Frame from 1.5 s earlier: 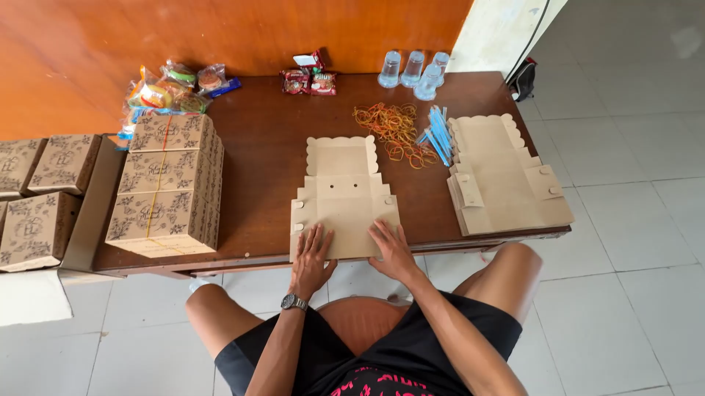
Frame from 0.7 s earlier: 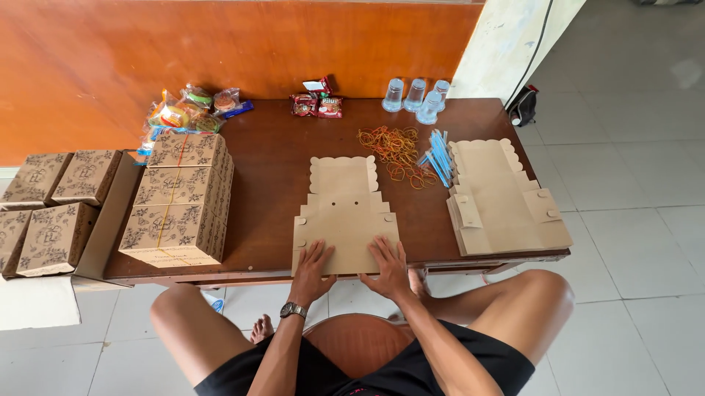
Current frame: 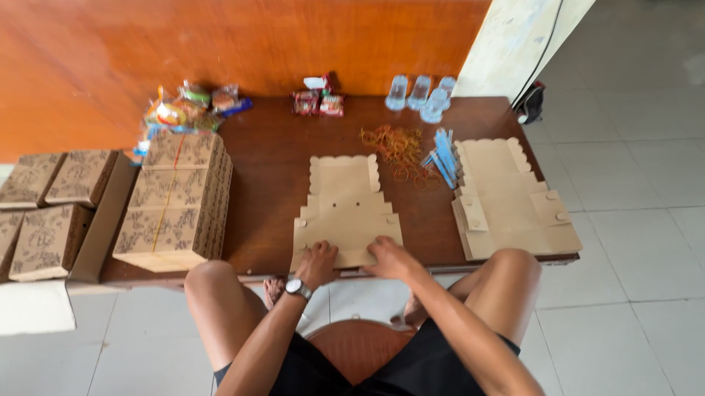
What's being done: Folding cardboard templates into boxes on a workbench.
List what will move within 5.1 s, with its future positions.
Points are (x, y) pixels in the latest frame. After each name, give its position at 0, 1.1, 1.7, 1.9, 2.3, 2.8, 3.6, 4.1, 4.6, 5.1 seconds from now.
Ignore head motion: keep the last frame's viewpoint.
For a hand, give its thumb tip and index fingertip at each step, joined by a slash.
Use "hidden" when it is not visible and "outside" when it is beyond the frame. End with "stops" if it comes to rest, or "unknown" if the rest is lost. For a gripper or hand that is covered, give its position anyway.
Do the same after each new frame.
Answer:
brown cardboard box template: (346, 216) (348, 204) (350, 194) (350, 190) stops
left hand: (341, 275)/(334, 254) (340, 260)/(341, 247) (338, 236)/(343, 230) (334, 230)/(342, 215) (336, 236)/(347, 210) (358, 252)/(362, 226) (360, 251)/(352, 227) (355, 247)/(338, 226) (338, 245)/(321, 226) (336, 248)/(321, 226)
right hand: (361, 267)/(368, 251) (360, 254)/(359, 243) (369, 231)/(366, 226) (372, 225)/(370, 214) (372, 228)/(370, 226) (360, 240)/(363, 224) (360, 237)/(363, 220) (360, 237)/(363, 220) (360, 237)/(363, 219) (323, 254)/(328, 234)

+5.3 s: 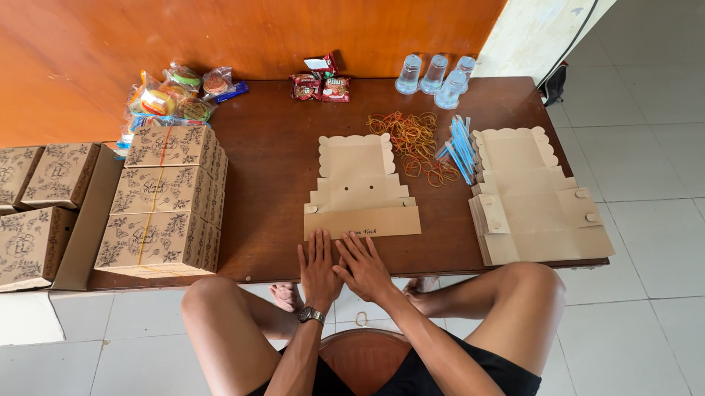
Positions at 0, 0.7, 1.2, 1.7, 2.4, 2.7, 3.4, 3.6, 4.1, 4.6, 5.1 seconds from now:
left hand: (344, 257)/(327, 233) (345, 256)/(327, 233) (345, 255)/(327, 234) (344, 256)/(327, 235) (375, 266)/(371, 242) (358, 260)/(347, 240) (325, 247)/(322, 239) (323, 249)/(322, 242) (320, 248)/(320, 237) (319, 257)/(319, 235) (324, 258)/(324, 233)
right hand: (332, 267)/(335, 242) (350, 261)/(354, 239) (390, 256)/(399, 234) (400, 253)/(410, 235) (380, 265)/(374, 243) (381, 263)/(377, 242) (397, 245)/(396, 238) (396, 242)/(397, 238) (400, 245)/(399, 233) (403, 248)/(396, 231) (402, 251)/(399, 232)

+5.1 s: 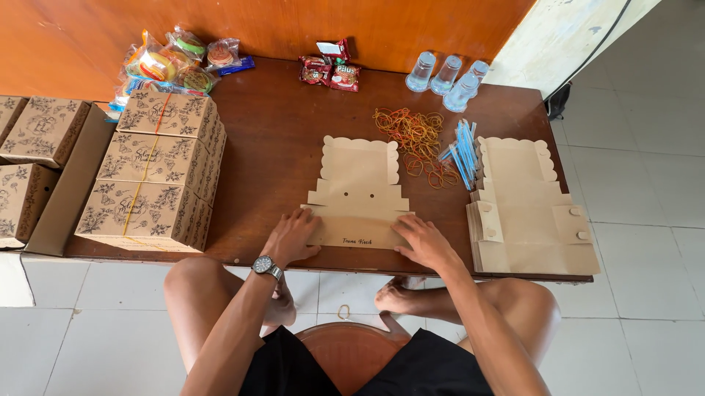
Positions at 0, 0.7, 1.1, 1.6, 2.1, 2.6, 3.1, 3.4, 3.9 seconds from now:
left hand: (317, 248)/(319, 223) (319, 231)/(316, 225) (315, 217)/(307, 222) (310, 211)/(303, 203) (300, 214)/(295, 191) (302, 220)/(304, 199) (311, 224)/(328, 203) stops
right hand: (396, 249)/(395, 230) (397, 240)/(396, 227) (405, 225)/(404, 224) (410, 223)/(412, 224) (409, 220)/(420, 207) (407, 217)/(420, 197) (402, 218)/(401, 204) (399, 222)/(388, 209) (387, 223)/(382, 209)

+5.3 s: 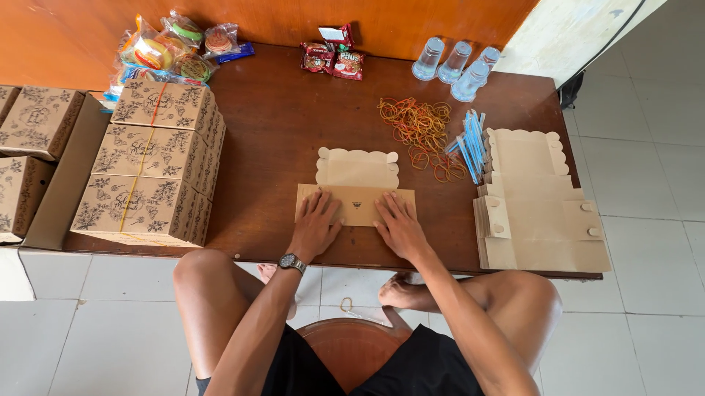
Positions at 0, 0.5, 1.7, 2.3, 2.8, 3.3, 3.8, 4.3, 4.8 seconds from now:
brown cardboard box template: (357, 190) (356, 191) (348, 192) (348, 192) (343, 192) (357, 198) stops
left hand: (340, 220)/(340, 203) (349, 221)/(340, 202) (351, 223)/(350, 183) (353, 220)/(348, 193) (350, 222)/(345, 198) (361, 229)/(353, 204) (346, 227)/(341, 204) (330, 225)/(327, 203) (328, 226)/(326, 202)
right hand: (376, 222)/(375, 202) (388, 207)/(393, 191) (393, 226)/(400, 228) (395, 221)/(399, 220) (396, 217)/(410, 202) (363, 224)/(369, 203) (364, 225)/(370, 202) (358, 228)/(370, 203) (378, 235)/(382, 208)

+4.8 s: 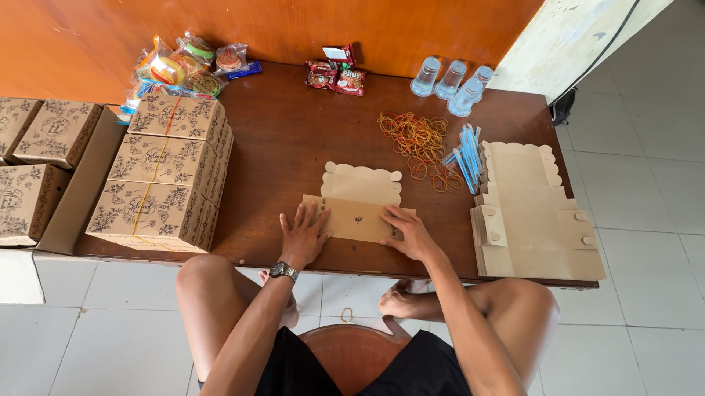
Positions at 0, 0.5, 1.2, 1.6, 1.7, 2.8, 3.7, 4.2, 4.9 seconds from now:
left hand: (330, 232)/(328, 210) (320, 234)/(318, 213) (286, 226)/(288, 215) (348, 247)/(353, 231) (349, 247)/(353, 232) (350, 240)/(353, 230) (350, 241)/(353, 232) (350, 241)/(353, 229) (344, 236)/(338, 202)
right hand: (379, 241)/(382, 215) (391, 243)/(392, 214) (397, 243)/(398, 215) (397, 241)/(396, 215) (392, 236)/(395, 214) (369, 218)/(350, 167) (369, 218)/(347, 169) (369, 210)/(344, 173) (358, 214)/(344, 189)

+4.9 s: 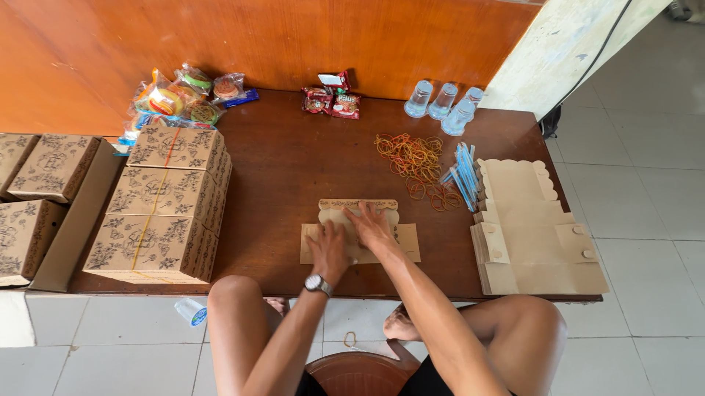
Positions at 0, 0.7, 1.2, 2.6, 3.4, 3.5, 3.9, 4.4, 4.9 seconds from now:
left hand: (348, 260)/(341, 226) (336, 233)/(339, 203) (343, 256)/(334, 204) (372, 227)/(383, 206) (341, 228)/(345, 199) (335, 235)/(337, 200) (351, 262)/(329, 207) (345, 253)/(342, 226) (361, 261)/(352, 226)
right hand: (361, 236)/(346, 212) (365, 246)/(344, 212) (362, 244)/(343, 211) (372, 252)/(383, 215) (370, 246)/(384, 226) (371, 246)/(384, 226) (371, 248)/(383, 227) (367, 251)/(372, 222) (377, 226)/(382, 208)

